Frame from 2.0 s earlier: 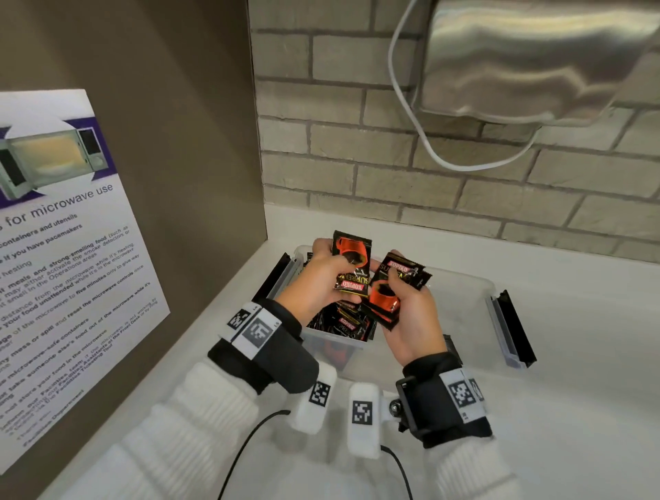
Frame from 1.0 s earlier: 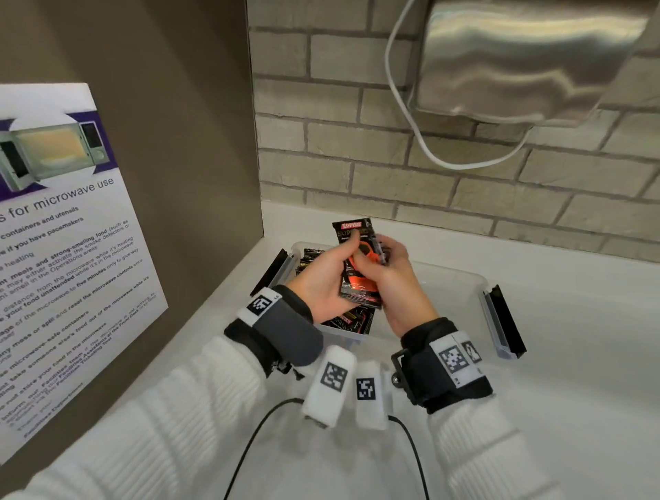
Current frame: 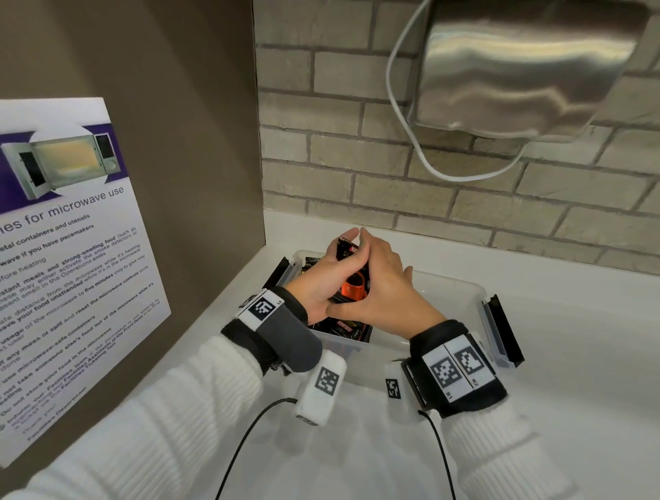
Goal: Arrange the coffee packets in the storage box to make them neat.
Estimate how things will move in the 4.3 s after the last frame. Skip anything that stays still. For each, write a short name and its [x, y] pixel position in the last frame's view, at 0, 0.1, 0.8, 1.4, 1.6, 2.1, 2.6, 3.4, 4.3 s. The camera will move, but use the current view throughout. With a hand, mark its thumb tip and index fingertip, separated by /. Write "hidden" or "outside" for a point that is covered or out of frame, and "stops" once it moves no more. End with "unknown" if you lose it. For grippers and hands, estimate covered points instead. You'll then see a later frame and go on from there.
small stack of black and red coffee packets: [353, 276] [354, 277] [349, 317] [349, 321] [349, 321] [349, 321] [336, 327] stops
left hand: [370, 240]/[366, 231] [371, 246]/[366, 232] [326, 292]/[334, 260] [322, 321]/[327, 274] [318, 319]/[326, 278] [316, 313]/[323, 273] [320, 300]/[337, 300] [320, 302]/[334, 303] [324, 330]/[324, 277]
right hand: [328, 304]/[348, 237] [332, 301]/[347, 247] [356, 326]/[362, 320] [365, 294]/[380, 298] [380, 275]/[369, 302] [373, 311]/[364, 310] [358, 323]/[357, 321] [353, 323]/[352, 311] [362, 308]/[358, 306]

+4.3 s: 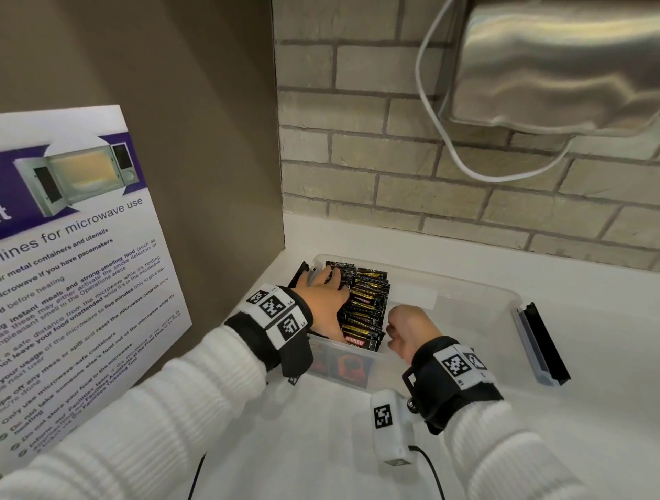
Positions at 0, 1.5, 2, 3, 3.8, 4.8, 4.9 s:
black and red coffee packet: hidden hidden hidden hidden [443, 288] [393, 328] [381, 352]
left hand: [350, 344]/[349, 286] [353, 337]/[360, 270] [347, 338]/[354, 275] [433, 357]/[412, 367] [428, 274]/[435, 282] [372, 309]/[386, 293] [363, 319]/[370, 307]
right hand: [389, 319]/[385, 316] [363, 330]/[389, 315] [376, 321]/[375, 315] [449, 347]/[457, 334] [442, 290]/[437, 278] [404, 325]/[407, 319] [393, 339]/[395, 335]

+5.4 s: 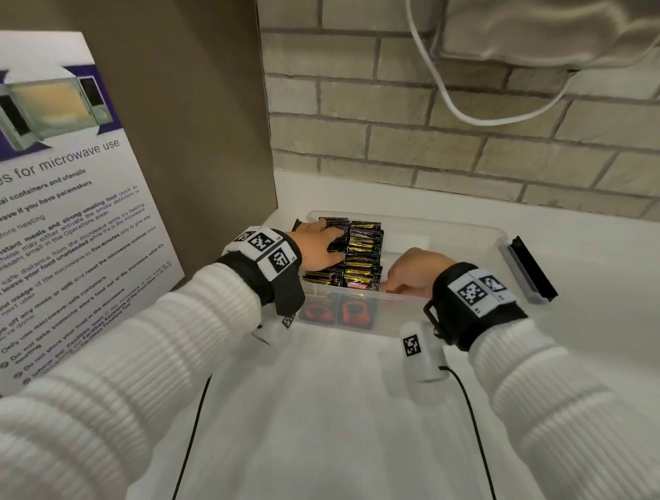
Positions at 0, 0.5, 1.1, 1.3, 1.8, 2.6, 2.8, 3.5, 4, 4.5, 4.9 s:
black and red coffee packet: hidden hidden hidden hidden hidden hidden hidden hidden [327, 285] [339, 307] [341, 297]
left hand: [342, 254]/[340, 228] [327, 254]/[330, 231] [324, 249]/[317, 219] [324, 248]/[317, 219] [317, 247]/[317, 223] [307, 247]/[311, 226] [308, 245]/[315, 229] [304, 274]/[313, 273] [312, 274]/[314, 264] [312, 276]/[317, 262] [344, 283]/[349, 238]
right hand: [382, 290]/[392, 287] [375, 240]/[354, 274] [388, 224]/[390, 237] [386, 215]/[393, 232] [383, 214]/[392, 237] [355, 250]/[362, 271] [335, 252]/[344, 257] [323, 287]/[316, 284] [352, 273]/[346, 265] [359, 287]/[358, 272] [358, 236]/[344, 270]

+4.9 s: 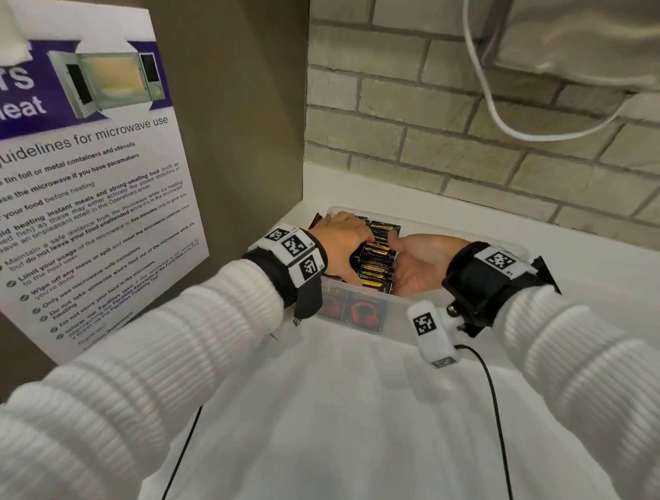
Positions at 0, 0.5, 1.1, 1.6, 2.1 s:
left hand: [364, 283]/[373, 238] [325, 244]/[332, 230] [326, 245]/[336, 227] [342, 257]/[344, 255] [330, 254]/[332, 260]
right hand: [383, 238]/[365, 269] [408, 222]/[384, 256] [407, 201]/[400, 233] [411, 238]/[407, 243] [407, 269]/[400, 287]

